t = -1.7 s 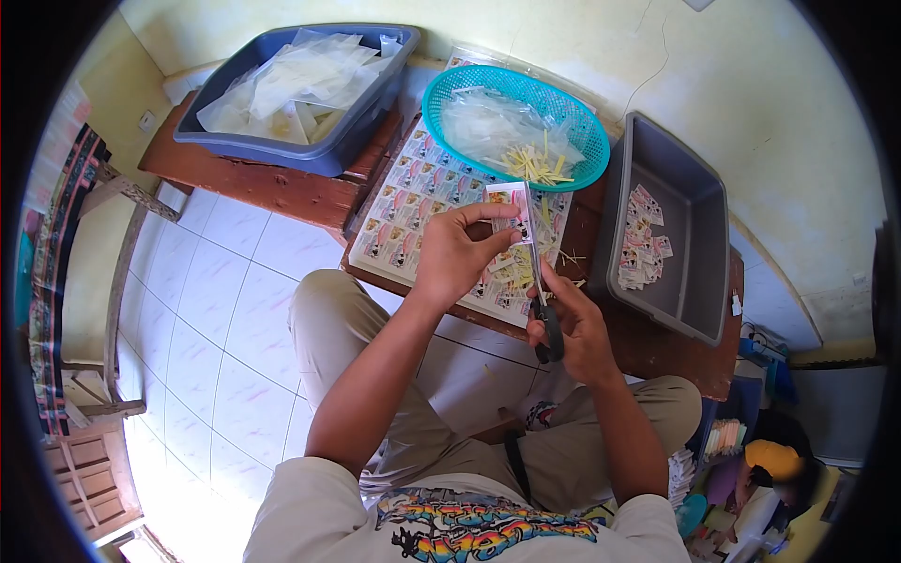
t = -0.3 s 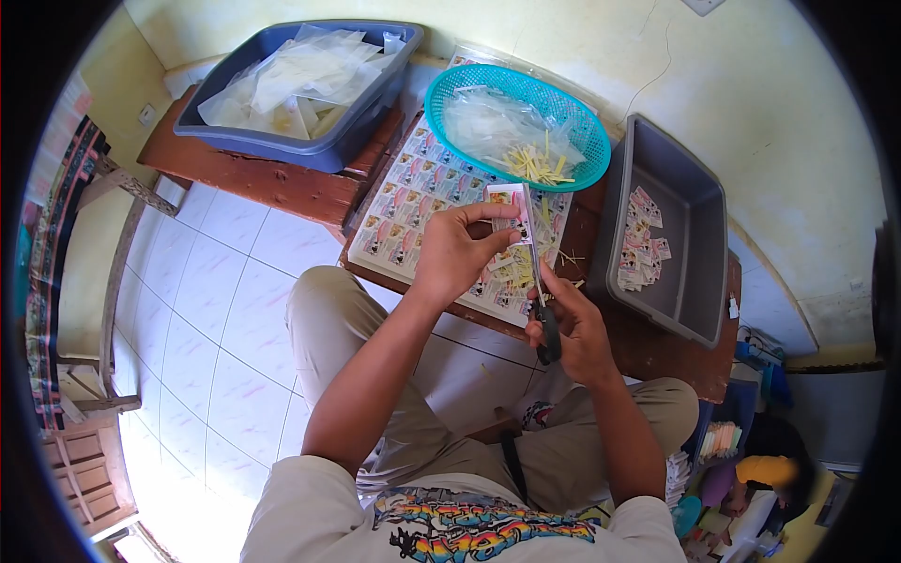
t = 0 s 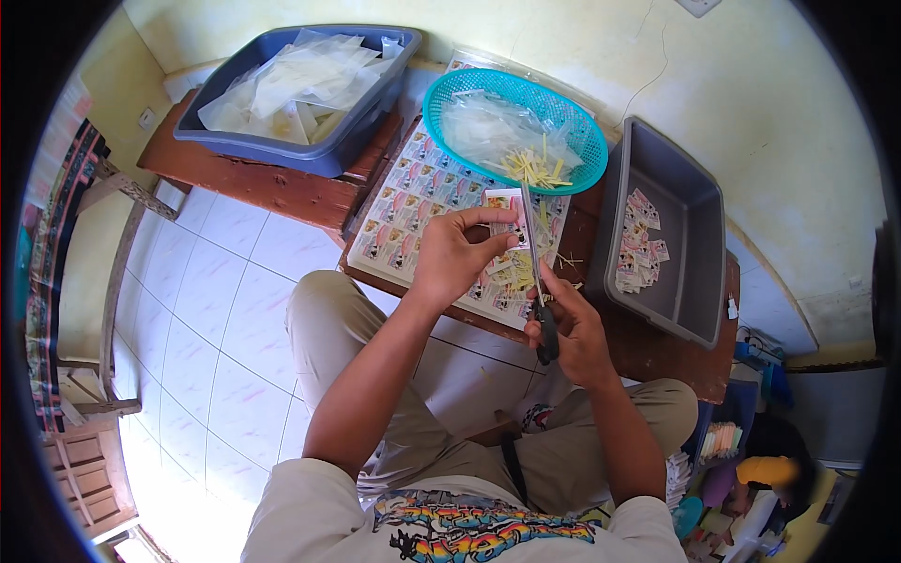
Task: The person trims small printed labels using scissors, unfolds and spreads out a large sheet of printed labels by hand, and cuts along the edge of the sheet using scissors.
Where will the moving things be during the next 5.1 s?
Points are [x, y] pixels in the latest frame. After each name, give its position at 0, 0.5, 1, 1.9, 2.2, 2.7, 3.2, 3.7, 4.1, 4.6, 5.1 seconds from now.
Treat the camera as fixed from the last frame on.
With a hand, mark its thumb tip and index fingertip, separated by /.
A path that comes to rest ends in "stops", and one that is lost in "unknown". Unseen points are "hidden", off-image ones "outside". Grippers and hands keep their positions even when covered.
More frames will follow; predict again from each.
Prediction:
small printed label: [507, 220] [502, 219] [501, 218] [509, 256] [510, 257] [511, 252] [513, 248] [516, 243] [511, 238] [501, 214] [511, 219]
black-handled scissors: [538, 279] [533, 279] [531, 274] [531, 297] [531, 297] [531, 297] [531, 297] [536, 285] [540, 281] [545, 290] [542, 291]
left hand: [511, 241]/[509, 221] [504, 239]/[508, 219] [497, 236]/[496, 211] [486, 257]/[503, 249] [498, 264]/[512, 251] [496, 253]/[500, 236] [501, 251]/[507, 237] [506, 246]/[509, 231] [500, 241]/[502, 227] [489, 221]/[488, 204] [497, 225]/[498, 208]
right hand: [521, 330]/[537, 261] [522, 321]/[533, 264] [529, 316]/[532, 267] [537, 262]/[535, 246] [535, 264]/[532, 253] [537, 262]/[537, 257] [546, 279]/[554, 260] [525, 322]/[539, 276] [536, 313]/[547, 265] [521, 330]/[545, 263] [523, 345]/[543, 266]

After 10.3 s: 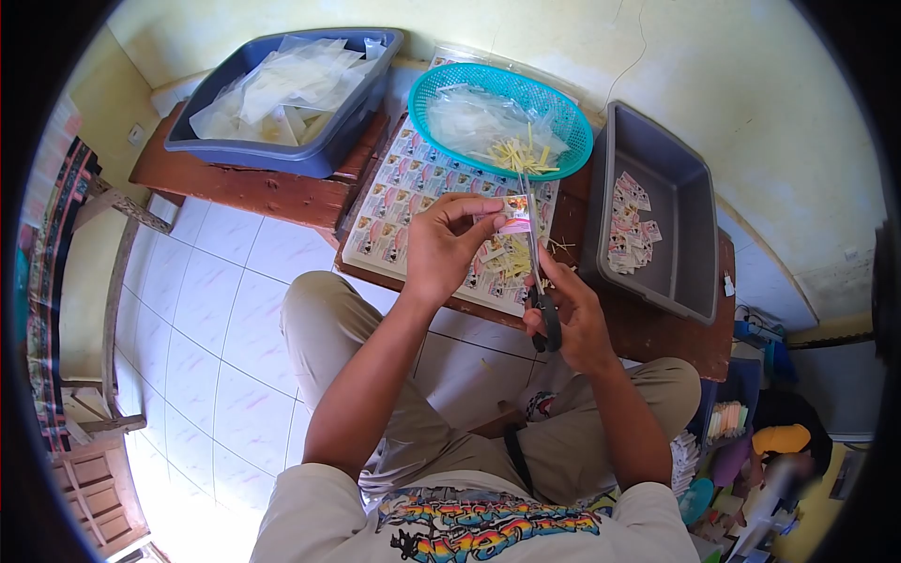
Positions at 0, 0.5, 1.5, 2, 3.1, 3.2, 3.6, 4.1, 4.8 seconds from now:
small printed label: [505, 214] [506, 214] [501, 215] [504, 219] [501, 228] [503, 232] [507, 240] [512, 222] [503, 209]
left hand: [500, 220]/[499, 206] [500, 220]/[499, 207] [496, 220]/[495, 206] [499, 223]/[490, 204] [495, 220]/[496, 204] [495, 221]/[498, 208] [505, 233]/[512, 218] [506, 242]/[510, 224] [500, 229]/[499, 210]
right hand: [519, 320]/[536, 244] [519, 319]/[536, 245] [518, 305]/[535, 248] [529, 306]/[535, 257] [530, 280]/[535, 244] [532, 260]/[533, 233] [529, 248]/[526, 240] [533, 241]/[528, 235] [522, 305]/[533, 262]

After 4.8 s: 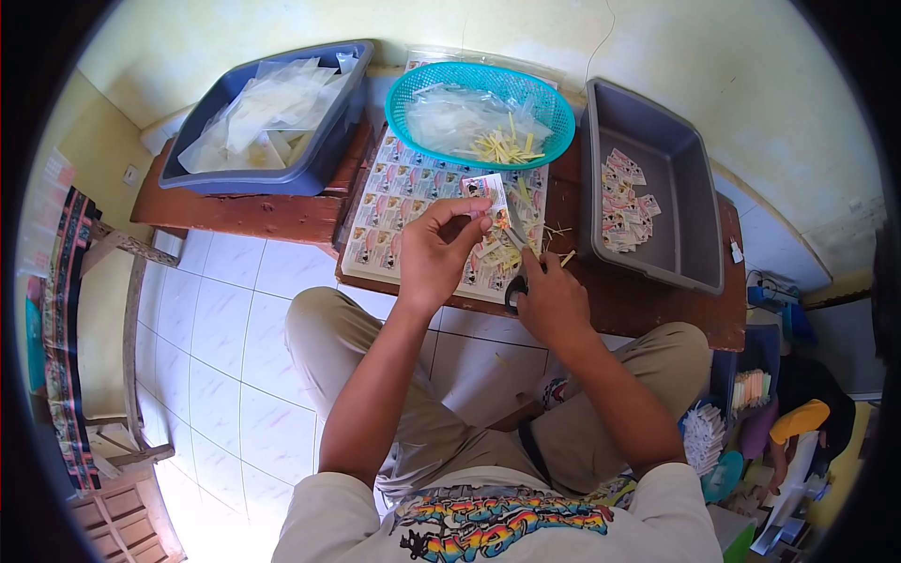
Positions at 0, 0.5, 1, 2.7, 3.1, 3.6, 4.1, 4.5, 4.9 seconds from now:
small printed label: [487, 203] [483, 199] [473, 186] [479, 190] stops
black-handled scissors: [527, 253] [525, 245] [515, 244] hidden [509, 247] stops
left hand: [486, 223]/[483, 204] [484, 218]/[481, 202] [479, 207]/[474, 188] [486, 210]/[479, 193] unknown
right hand: [522, 296]/[529, 251] [533, 289]/[536, 241] [513, 298]/[522, 227] unknown

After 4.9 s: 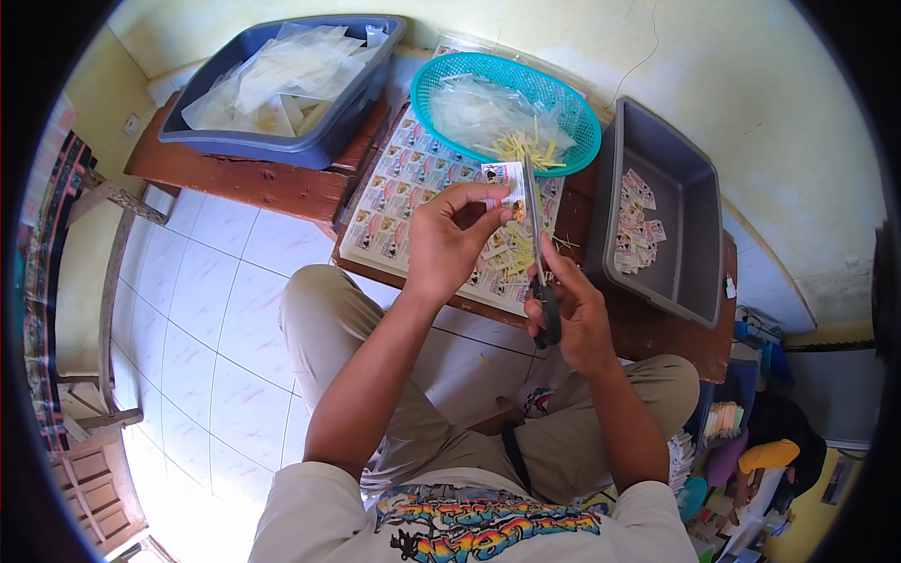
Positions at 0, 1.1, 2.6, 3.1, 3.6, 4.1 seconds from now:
right hand: [520, 311]/[539, 235] [518, 314]/[536, 238] [517, 309]/[536, 238] [517, 304]/[529, 247] [525, 300]/[526, 252] [528, 272]/[535, 235]

